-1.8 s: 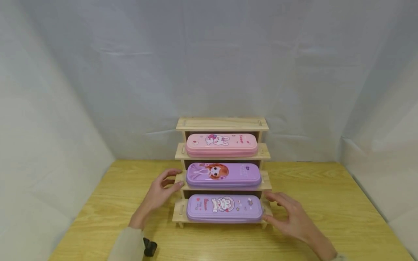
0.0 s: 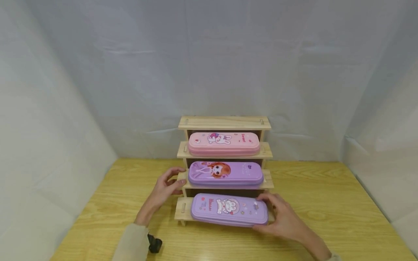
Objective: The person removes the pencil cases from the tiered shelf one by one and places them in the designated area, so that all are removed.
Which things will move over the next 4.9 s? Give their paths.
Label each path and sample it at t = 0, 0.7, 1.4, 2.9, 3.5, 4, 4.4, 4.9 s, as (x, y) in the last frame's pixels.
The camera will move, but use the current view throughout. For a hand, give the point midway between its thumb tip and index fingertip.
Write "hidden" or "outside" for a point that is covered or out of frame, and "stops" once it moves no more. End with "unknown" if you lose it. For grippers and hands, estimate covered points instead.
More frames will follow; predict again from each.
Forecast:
lavender bunny pencil case: (229, 209) (238, 211) (251, 209) (282, 207) (296, 209) (306, 209) (311, 209) (315, 204)
right hand: (248, 210) (253, 211) (265, 209) (292, 206) (306, 207) (317, 208) (324, 207) (328, 205)

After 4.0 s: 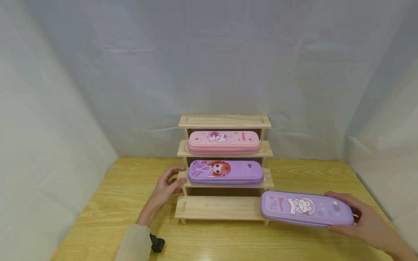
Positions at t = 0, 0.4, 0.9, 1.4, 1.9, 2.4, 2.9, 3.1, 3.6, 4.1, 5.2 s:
lavender bunny pencil case: (306, 208) (312, 207) (315, 202) (312, 188) (307, 180) (305, 175) (301, 178) (299, 178) (297, 179) (294, 181) (289, 179)
right hand: (317, 206) (324, 206) (328, 204) (324, 194) (317, 187) (313, 181) (313, 186) (311, 189) (305, 196) (299, 199) (292, 189)

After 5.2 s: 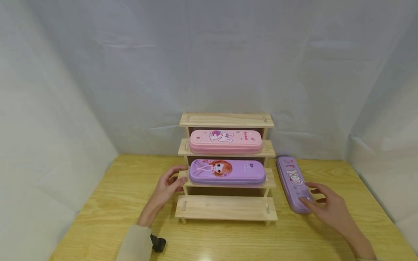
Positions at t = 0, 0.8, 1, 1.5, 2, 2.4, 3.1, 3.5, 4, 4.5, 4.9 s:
lavender bunny pencil case: (295, 183) (292, 174) stops
purple pencil case with cartoon girl: (227, 170) (227, 170) (227, 170) (227, 170) (227, 170) (228, 171) (236, 177) (245, 180) (254, 183) (262, 184) (269, 186)
right hand: (294, 189) (270, 177) (265, 176) (255, 174) (248, 171) (245, 173) (254, 181) (259, 183) (268, 186) (276, 188) (282, 190)

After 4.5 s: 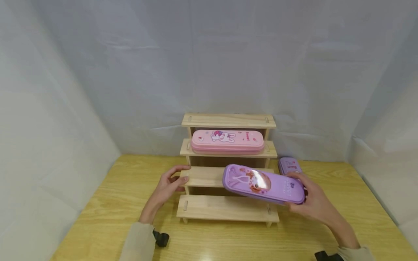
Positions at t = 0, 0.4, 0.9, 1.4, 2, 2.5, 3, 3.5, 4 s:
purple pencil case with cartoon girl: (263, 184) (271, 187) (277, 189) (288, 189) (307, 188) (321, 186) (330, 182) (336, 181) (336, 183)
right hand: (278, 189) (284, 191) (290, 196) (300, 199) (319, 201) (332, 202) (341, 199) stops

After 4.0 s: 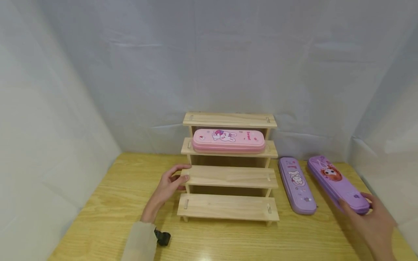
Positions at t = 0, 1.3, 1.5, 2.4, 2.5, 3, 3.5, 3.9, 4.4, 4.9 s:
purple pencil case with cartoon girl: (336, 183) (324, 182) stops
right hand: (343, 197) (326, 196) (326, 195) (308, 169) (304, 166) (286, 154) (272, 147) (260, 143) (250, 140) (246, 139)

